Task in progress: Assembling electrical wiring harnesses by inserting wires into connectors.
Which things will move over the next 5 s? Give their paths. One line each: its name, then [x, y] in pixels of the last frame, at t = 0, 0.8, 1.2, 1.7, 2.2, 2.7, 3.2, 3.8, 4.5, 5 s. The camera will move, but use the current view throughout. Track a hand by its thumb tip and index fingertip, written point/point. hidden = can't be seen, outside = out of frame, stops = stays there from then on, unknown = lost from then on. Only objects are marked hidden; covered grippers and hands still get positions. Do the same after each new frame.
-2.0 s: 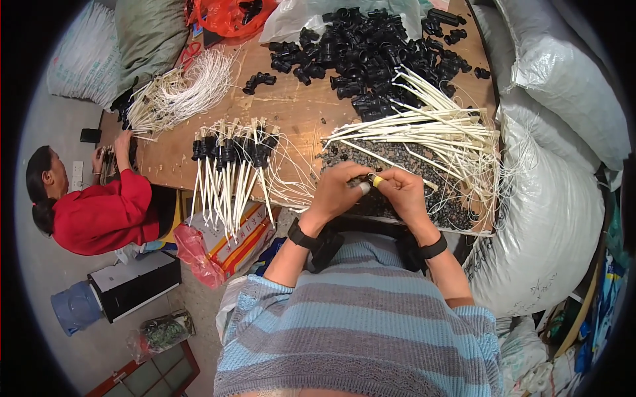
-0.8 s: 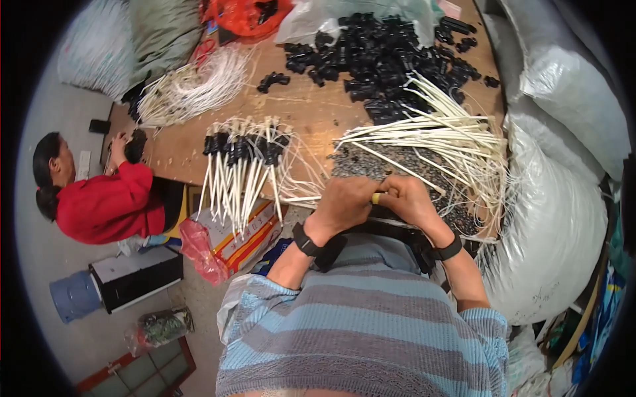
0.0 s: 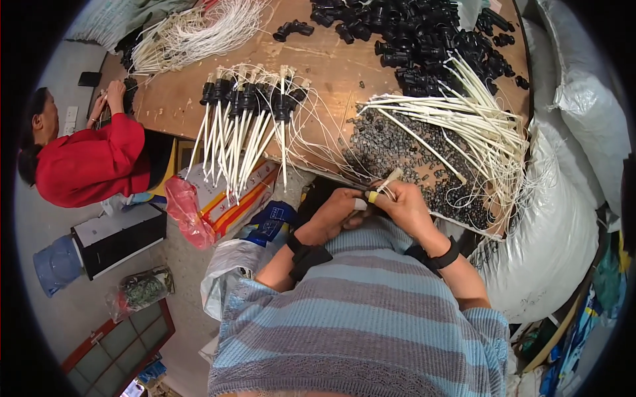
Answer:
black plastic connector: hidden hidden hidden hidden [354, 96] [364, 108] [369, 123] [375, 140] [386, 151] [387, 156]
white sleeved wire with beige plug: [424, 146] [424, 146] [424, 146] [416, 144] [411, 127] [413, 141] [412, 151] [368, 144] [366, 151] [367, 157]
left hand: [366, 206]/[374, 204] [356, 197]/[363, 193] [243, 107]/[225, 85] [382, 75]/[388, 66] [357, 106]/[361, 85] [347, 112]/[372, 100] [389, 154]/[408, 140] [378, 150]/[382, 139] [368, 157]/[392, 141] [369, 161]/[392, 147]
right hand: [370, 199]/[373, 200] [373, 193]/[376, 190] [394, 176]/[397, 157] [440, 161]/[444, 160] [437, 163]/[431, 145] [436, 170]/[430, 152] [441, 155]/[449, 129] [393, 168]/[397, 158] [406, 160]/[404, 153] [405, 163]/[403, 158]

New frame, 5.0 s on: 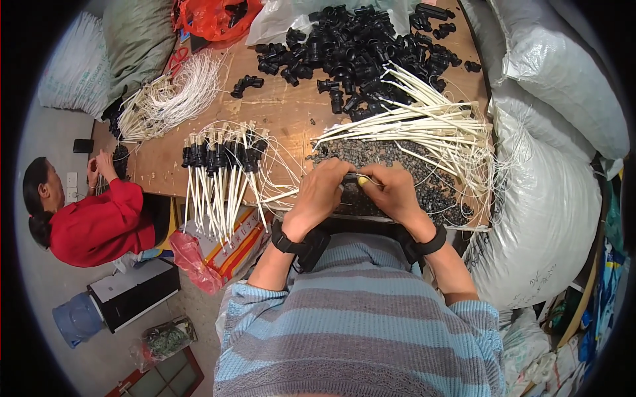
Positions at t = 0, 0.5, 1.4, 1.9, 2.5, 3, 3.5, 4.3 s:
black plastic connector: [349, 179] [346, 178] [357, 192] [357, 175] [362, 183] [361, 190] [350, 187] [332, 182]
white sleeved wire with beige plug: [329, 185] [337, 181] [349, 196] [340, 177] [340, 190] [318, 189] [313, 193] [292, 196]
left hand: [334, 187]/[352, 169] [348, 182]/[353, 169] [304, 161]/[310, 147] [349, 177]/[357, 167] [351, 190]/[364, 170] [352, 193]/[362, 178] [348, 202]/[354, 195] [316, 184]/[319, 177]
right hand: [367, 181]/[364, 177] [365, 181]/[369, 182] [368, 182]/[366, 176] [367, 167]/[367, 166] [376, 180]/[371, 170] [370, 191]/[371, 185] [360, 205]/[368, 206] [361, 174]/[359, 164]

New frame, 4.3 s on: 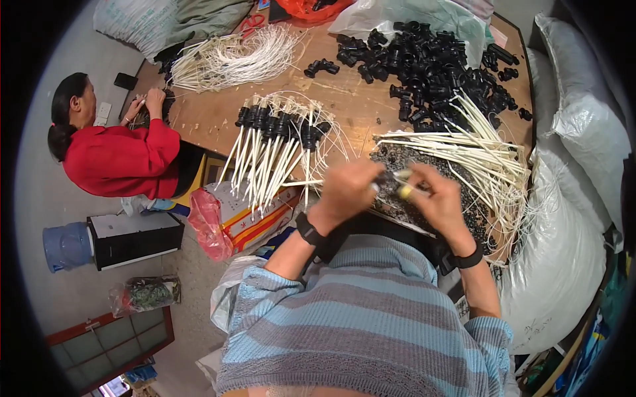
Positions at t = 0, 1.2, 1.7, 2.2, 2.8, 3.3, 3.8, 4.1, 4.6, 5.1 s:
black plastic connector: hidden hidden hidden hidden [361, 109] [363, 131] [365, 131] [345, 135] [350, 137] [351, 163]
white sleeved wire with beige plug: hidden hidden hidden hidden hidden hidden [427, 155] [402, 174] [411, 157] [401, 188]
left hand: [370, 178]/[376, 173] [254, 144]/[235, 115] [330, 153]/[345, 134] [399, 95]/[420, 79] [347, 135]/[368, 115] [321, 158]/[330, 148] [359, 137]/[366, 127] [347, 139]/[350, 120] [354, 146]/[361, 125] [342, 163]/[360, 157]
right hand: [414, 181]/[414, 172] [300, 151]/[309, 142] [315, 194]/[317, 184] [437, 189]/[440, 178] [496, 168]/[497, 164] [474, 142]/[471, 138] [459, 165]/[460, 165] [435, 190]/[432, 185] [439, 195]/[436, 181] [438, 215]/[432, 197]

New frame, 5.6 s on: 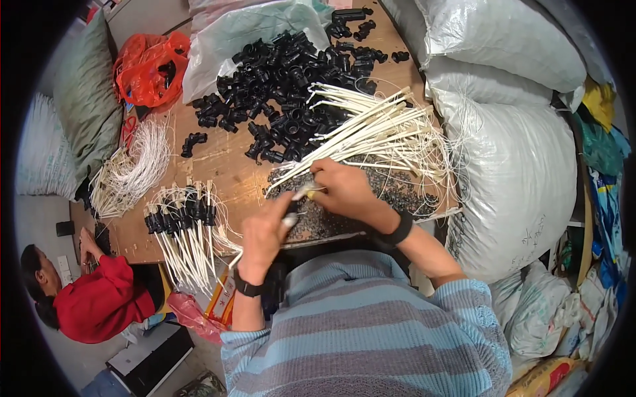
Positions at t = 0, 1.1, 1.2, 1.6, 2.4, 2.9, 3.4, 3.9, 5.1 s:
black plastic connector: [288, 207] [302, 210] [302, 210] [300, 210] [321, 228] [320, 225] [320, 222] [311, 207] [308, 212]
white sleeved wire with beige plug: [275, 218] [287, 221] [287, 221] [294, 216] [310, 236] [311, 230] [307, 229] [299, 215] [294, 223]
left hand: [285, 218]/[286, 195] [297, 222]/[302, 200] [297, 222]/[302, 200] [301, 218]/[302, 196] [257, 226]/[254, 217] [262, 216]/[262, 201] [258, 211]/[257, 201] [302, 206]/[304, 199] [309, 220]/[311, 199]
right hand: [315, 193]/[320, 184] [316, 208]/[310, 201] [317, 208]/[310, 201] [320, 212]/[313, 204] [325, 218]/[321, 212] [323, 212]/[321, 208] [323, 208]/[322, 206] [315, 199]/[322, 203] [327, 214]/[314, 200]

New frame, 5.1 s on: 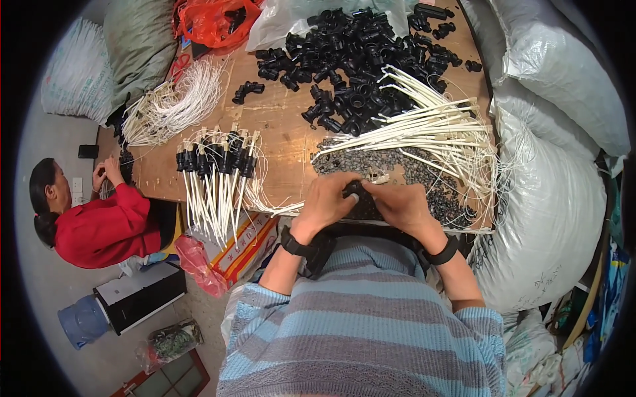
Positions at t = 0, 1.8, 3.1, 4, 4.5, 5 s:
black plastic connector: hidden [309, 140] [301, 163] [336, 167] [342, 177] [347, 186]
white sleeved wire with beige plug: hidden hidden [299, 166] [331, 173] [326, 182] [334, 189]
left hand: [352, 197]/[360, 177] [308, 146]/[311, 129] [312, 171]/[311, 157] [341, 178]/[344, 167] [331, 187]/[340, 168] [340, 195]/[349, 176]
right hand: [373, 197]/[365, 179] [445, 134]/[442, 129] [417, 166]/[416, 174] [369, 189]/[371, 185] [372, 185]/[366, 175] [364, 193]/[361, 185]

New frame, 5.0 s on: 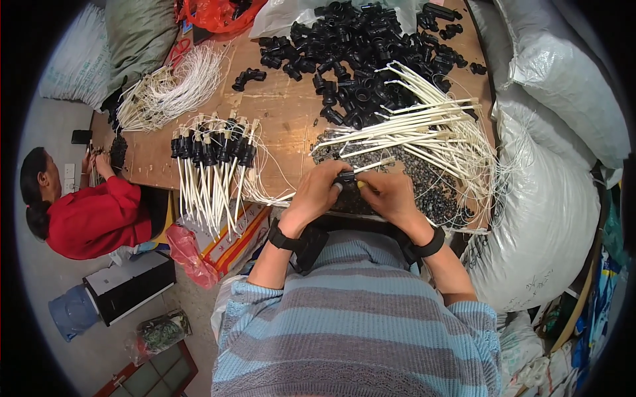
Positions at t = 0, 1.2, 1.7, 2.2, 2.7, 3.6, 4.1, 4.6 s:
black plastic connector: [345, 179] [355, 189] [354, 179] [347, 175] [346, 180] [351, 177] [350, 180] [354, 184]
white sleeved wire with beige plug: [331, 182] [344, 191] [340, 184] [343, 174] [330, 174] [331, 179] [326, 185] [320, 189]
left hand: [336, 188]/[347, 169] [301, 147]/[301, 131] [348, 176]/[358, 171] [346, 175]/[351, 166] [340, 171]/[349, 157] [341, 182]/[350, 165] [342, 187]/[351, 170] [341, 193]/[346, 182]
right hand: [362, 186]/[359, 178] [362, 178]/[359, 176] [362, 172]/[359, 170] [358, 177]/[361, 179] [362, 181]/[360, 175] [375, 185]/[360, 169] [371, 187]/[366, 173] [358, 198]/[363, 192]

